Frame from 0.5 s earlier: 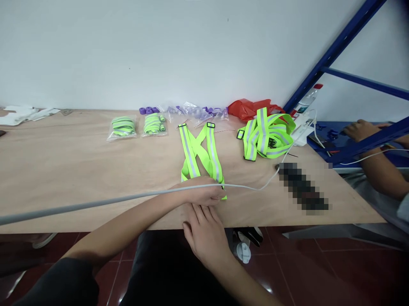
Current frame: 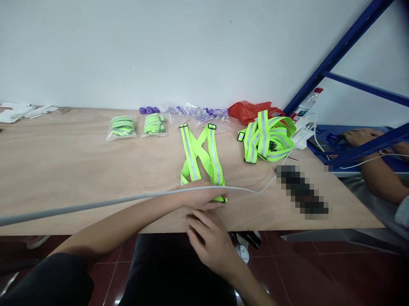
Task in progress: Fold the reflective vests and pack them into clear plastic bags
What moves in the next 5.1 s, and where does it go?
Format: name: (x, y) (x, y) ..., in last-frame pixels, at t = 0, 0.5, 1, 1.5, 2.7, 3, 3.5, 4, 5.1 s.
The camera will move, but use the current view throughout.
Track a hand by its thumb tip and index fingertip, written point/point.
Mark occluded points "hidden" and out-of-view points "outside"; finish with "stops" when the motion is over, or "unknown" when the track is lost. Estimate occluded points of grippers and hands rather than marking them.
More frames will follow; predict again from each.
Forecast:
neon yellow reflective strap vest: (202, 162) (201, 163) (201, 163) (202, 163) (201, 163) (202, 164) (202, 163) (200, 170) (196, 183)
left hand: (222, 206)/(225, 200) (215, 206)/(222, 204) (214, 203)/(212, 199) (215, 203)/(221, 194) (205, 200)/(219, 195) (202, 199)/(218, 194) (200, 200)/(219, 194) (198, 213)/(217, 206) (196, 227)/(214, 218)
right hand: (193, 226)/(186, 217) (226, 210)/(220, 194) (223, 203)/(219, 200) (227, 200)/(219, 193) (225, 202)/(219, 197) (223, 202)/(219, 199) (221, 194)/(215, 188) (213, 210)/(208, 189) (215, 227)/(206, 216)

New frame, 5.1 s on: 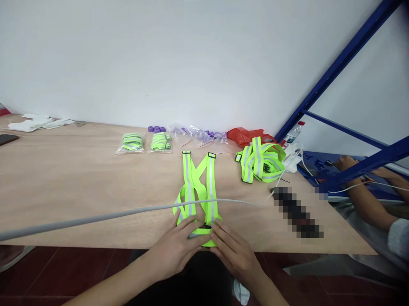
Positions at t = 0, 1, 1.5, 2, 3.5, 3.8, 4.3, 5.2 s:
neon yellow reflective strap vest: (198, 199) (198, 200) (197, 202) (198, 201) (199, 203) (202, 200) (202, 199) (203, 213)
left hand: (196, 244)/(214, 235) (195, 247)/(208, 239) (183, 248)/(205, 234) (183, 246)/(204, 234) (183, 246)/(195, 238) (188, 217)/(190, 220) (189, 208)/(190, 209) (192, 253)/(194, 233)
right hand: (215, 245)/(207, 233) (221, 245)/(210, 238) (218, 249)/(210, 240) (217, 248)/(210, 238) (218, 251)/(208, 239) (215, 227)/(211, 228) (212, 216)/(211, 209) (216, 250)/(207, 236)

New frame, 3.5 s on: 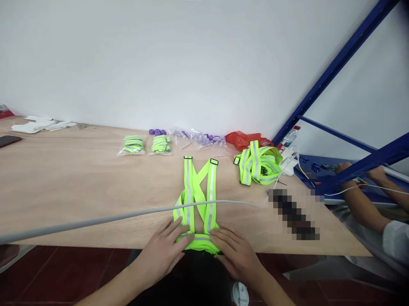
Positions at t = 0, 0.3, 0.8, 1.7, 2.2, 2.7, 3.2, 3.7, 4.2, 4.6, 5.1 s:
neon yellow reflective strap vest: (199, 204) (202, 201) (201, 200) (202, 214) (203, 204) (204, 201) stops
left hand: (182, 246)/(194, 238) (188, 218)/(189, 220) (189, 208)/(190, 210) (191, 253)/(193, 233) (198, 216)/(198, 210) (196, 207)/(195, 208) (197, 208)/(195, 205) (198, 209)/(207, 200) (208, 229)/(220, 208) stops
right hand: (217, 251)/(207, 239) (214, 227)/(210, 228) (211, 217)/(210, 211) (215, 251)/(206, 237) (210, 216)/(207, 214) (210, 206)/(209, 202) (210, 208)/(208, 195) (207, 209)/(209, 184) (212, 187)/(209, 177) (213, 173)/(210, 169) (215, 171)/(212, 169)

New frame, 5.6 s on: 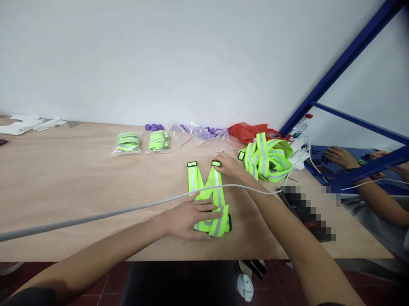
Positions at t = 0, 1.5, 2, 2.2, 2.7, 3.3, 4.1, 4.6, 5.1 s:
neon yellow reflective strap vest: (210, 201) (211, 202) (209, 202) (209, 202) (208, 205) (203, 225) (206, 218) (204, 212) (203, 210)
left hand: (210, 241)/(225, 214) (213, 241)/(227, 218) (213, 240)/(228, 219) (213, 240)/(226, 216) (201, 235)/(202, 217) (185, 260)/(196, 236) (200, 244)/(205, 228) (201, 212)/(197, 210) (190, 199)/(187, 201)
right hand: (215, 165)/(213, 164) (190, 166)/(184, 163) (221, 201)/(214, 189) (226, 232)/(221, 208) (222, 233)/(214, 212) (220, 259)/(210, 231) (218, 239)/(208, 226) (216, 216)/(208, 204) (217, 209)/(210, 199)

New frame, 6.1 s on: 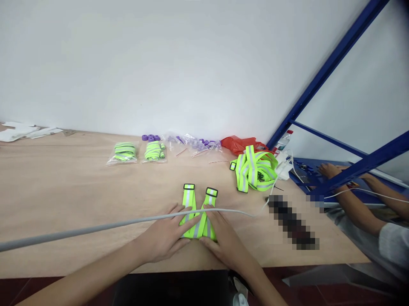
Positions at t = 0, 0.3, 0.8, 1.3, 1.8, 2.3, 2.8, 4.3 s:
neon yellow reflective strap vest: (199, 217) (199, 216) (199, 215) (199, 215) (200, 214) (201, 207) stops
left hand: (189, 240)/(201, 218) (190, 239)/(201, 223) (190, 238)/(201, 223) (190, 237)/(200, 222) (191, 234)/(200, 220) (197, 219)/(196, 215) (200, 216)/(195, 216) (199, 200)/(193, 200)
right hand: (201, 237)/(200, 209) (206, 225)/(204, 200) (207, 211)/(205, 192) (205, 233)/(201, 211) (208, 233)/(201, 210) (209, 215)/(207, 209) (206, 217)/(203, 210) (210, 203)/(212, 210)

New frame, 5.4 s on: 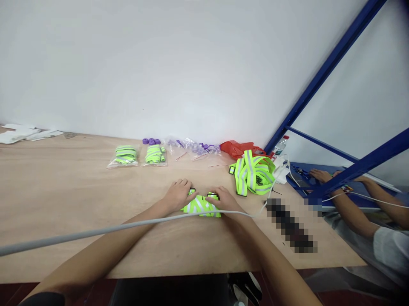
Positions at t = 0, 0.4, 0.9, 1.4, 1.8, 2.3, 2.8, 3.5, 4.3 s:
neon yellow reflective strap vest: (202, 205) (202, 205) (204, 207) (205, 207) (205, 209) (205, 207) (203, 211) (199, 213) (194, 211)
left hand: (197, 192)/(192, 190) (196, 193)/(192, 192) (195, 194)/(191, 195) (199, 208)/(193, 196) (200, 208)/(194, 196) (200, 208)/(194, 198) (203, 206)/(197, 200) (205, 210)/(197, 201) (190, 217)/(196, 202)
right hand: (207, 198)/(208, 194) (207, 197)/(210, 194) (206, 199)/(212, 197) (207, 199)/(213, 198) (211, 207)/(216, 201) (212, 205)/(215, 198) (209, 208)/(208, 207) (194, 222)/(195, 198) (195, 220)/(194, 200)

